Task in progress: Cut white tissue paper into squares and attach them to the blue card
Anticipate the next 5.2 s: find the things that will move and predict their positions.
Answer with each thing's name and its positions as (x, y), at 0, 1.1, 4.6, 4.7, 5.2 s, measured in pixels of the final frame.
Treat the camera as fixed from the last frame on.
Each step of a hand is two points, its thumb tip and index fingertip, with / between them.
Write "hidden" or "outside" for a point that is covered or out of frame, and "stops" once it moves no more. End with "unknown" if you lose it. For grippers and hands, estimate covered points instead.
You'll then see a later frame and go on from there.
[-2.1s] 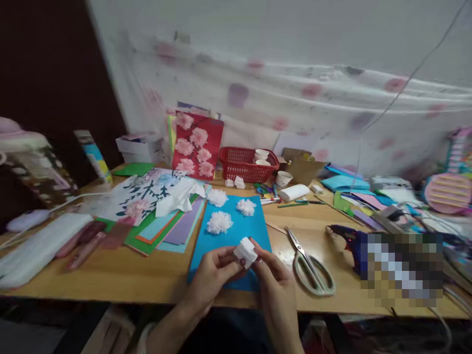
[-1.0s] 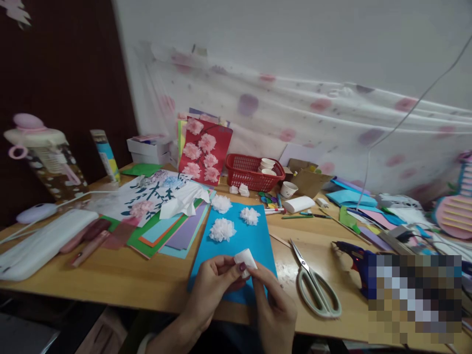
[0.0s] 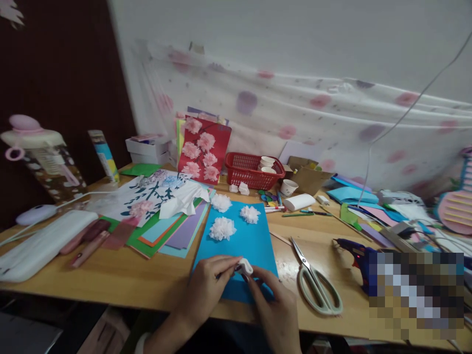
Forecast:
small folded white tissue: (246, 266) (248, 276) (228, 253) (232, 261) (235, 263)
scissors with pale green handles: (311, 275) (311, 275) (260, 310) (262, 311) (259, 305)
left hand: (237, 265)/(246, 260) (245, 274)/(241, 281) (224, 260)/(221, 256) (229, 265)/(225, 264) (234, 266)/(231, 268)
right hand: (249, 277)/(244, 272) (255, 276)/(244, 275) (294, 322)/(236, 321) (287, 305)/(240, 313) (289, 301)/(240, 311)

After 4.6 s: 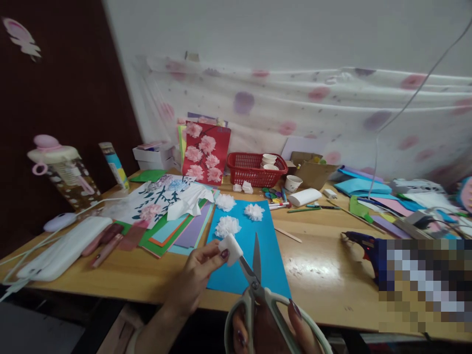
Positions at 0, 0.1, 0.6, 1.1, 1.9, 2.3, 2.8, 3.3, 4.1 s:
small folded white tissue: (232, 249) (236, 255) (240, 257) (236, 254) (237, 254) (249, 269) (253, 267) stops
scissors with pale green handles: (261, 298) (262, 299) (262, 294) (293, 281) (322, 269) (324, 272) stops
left hand: (229, 255)/(226, 252) (233, 260)/(229, 259) (237, 261)/(235, 262) (234, 255)/(233, 263) (220, 252)/(234, 248) (240, 264)/(250, 266) (239, 279)/(249, 244) (245, 296)/(246, 242) (249, 274)/(254, 238)
right hand: (293, 308)/(240, 310) (287, 293)/(243, 302) (291, 291)/(245, 302) unknown

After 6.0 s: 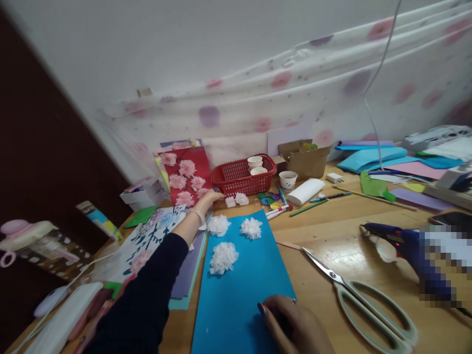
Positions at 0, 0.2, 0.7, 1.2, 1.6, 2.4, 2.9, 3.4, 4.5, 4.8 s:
white tissue sheet: (189, 222) (189, 222) (183, 209) (258, 287) (252, 296) (264, 298) (259, 303) (257, 327) (256, 346) (256, 297)
right hand: (264, 308)/(260, 318) (264, 306)/(262, 317) (262, 306)/(264, 316) (270, 307)/(262, 285) (275, 304)/(267, 297) (277, 299)/(271, 298) (278, 301)/(281, 301) (271, 317)/(266, 295) (283, 325)/(292, 340) (284, 315)/(284, 323)

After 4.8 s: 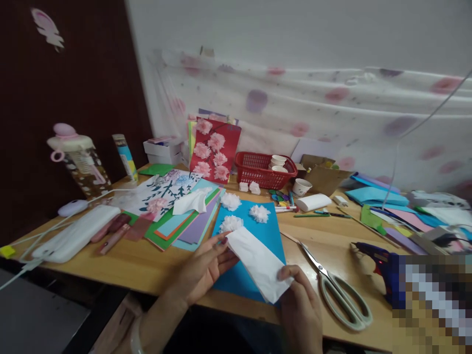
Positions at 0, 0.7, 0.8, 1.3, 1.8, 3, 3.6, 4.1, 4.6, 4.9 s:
white tissue sheet: (259, 263) (253, 280) (254, 280) (257, 276) (259, 273) (257, 272) (250, 267) (262, 266) (258, 271) (256, 275)
left hand: (232, 242)/(231, 233) (251, 255)/(251, 254) (252, 253)/(252, 254) (254, 252)/(242, 251) (255, 248)/(244, 251) (254, 244)/(238, 244) (246, 227)/(229, 228) (254, 256)/(238, 245) (252, 255)/(244, 257) (249, 261)/(239, 263)
right hand: (285, 278)/(283, 283) (267, 260)/(262, 251) (264, 258)/(261, 257) (269, 264)/(268, 265) (271, 261)/(274, 260) (281, 262)/(272, 265) (266, 249)/(264, 270) (282, 245)/(267, 248) (282, 255)/(268, 256) (278, 257)/(268, 260)

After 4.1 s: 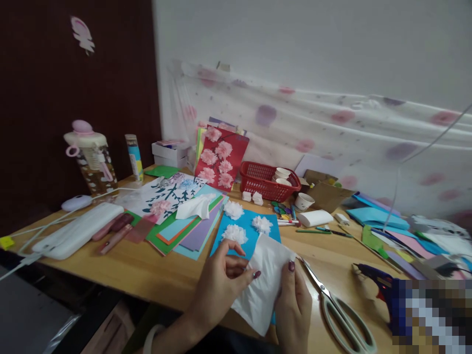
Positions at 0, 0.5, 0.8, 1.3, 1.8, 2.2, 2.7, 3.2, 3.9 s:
white tissue sheet: (265, 280) (261, 286) (260, 289) (263, 294) (261, 296) (260, 292) (260, 293) (264, 297) (264, 287)
left hand: (259, 270)/(243, 256) (257, 268)/(249, 270) (254, 274)/(244, 276) (258, 277)/(244, 274) (260, 271)/(252, 269) (260, 262)/(250, 258) (260, 258)/(248, 261) (263, 267)/(249, 249) (261, 255)/(252, 261)
right hand: (287, 260)/(270, 262) (286, 271)/(270, 271) (283, 272)/(271, 275) (293, 272)/(276, 278) (289, 277)/(277, 297) (287, 279)/(273, 282) (286, 284)/(277, 283) (293, 284)/(284, 282) (289, 268)/(277, 270)

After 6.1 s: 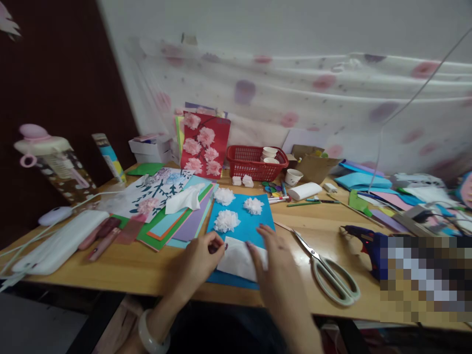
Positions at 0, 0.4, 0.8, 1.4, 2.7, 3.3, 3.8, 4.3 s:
white tissue sheet: (240, 259) (239, 256) (241, 256) (235, 256) (242, 261) (268, 258) (250, 249) (223, 232)
left hand: (225, 245)/(224, 251) (220, 243)/(219, 248) (220, 243)/(218, 248) (221, 244)/(219, 249) (223, 242)/(223, 247) (247, 246)/(249, 230) (242, 247)/(240, 239) (219, 228)/(214, 206)
right hand: (248, 243)/(253, 233) (211, 276)/(244, 246) (233, 291)/(263, 258) (214, 266)/(237, 237) (259, 265)/(270, 246) (278, 233)/(269, 243) (325, 262)/(322, 262) (332, 267)/(331, 274)

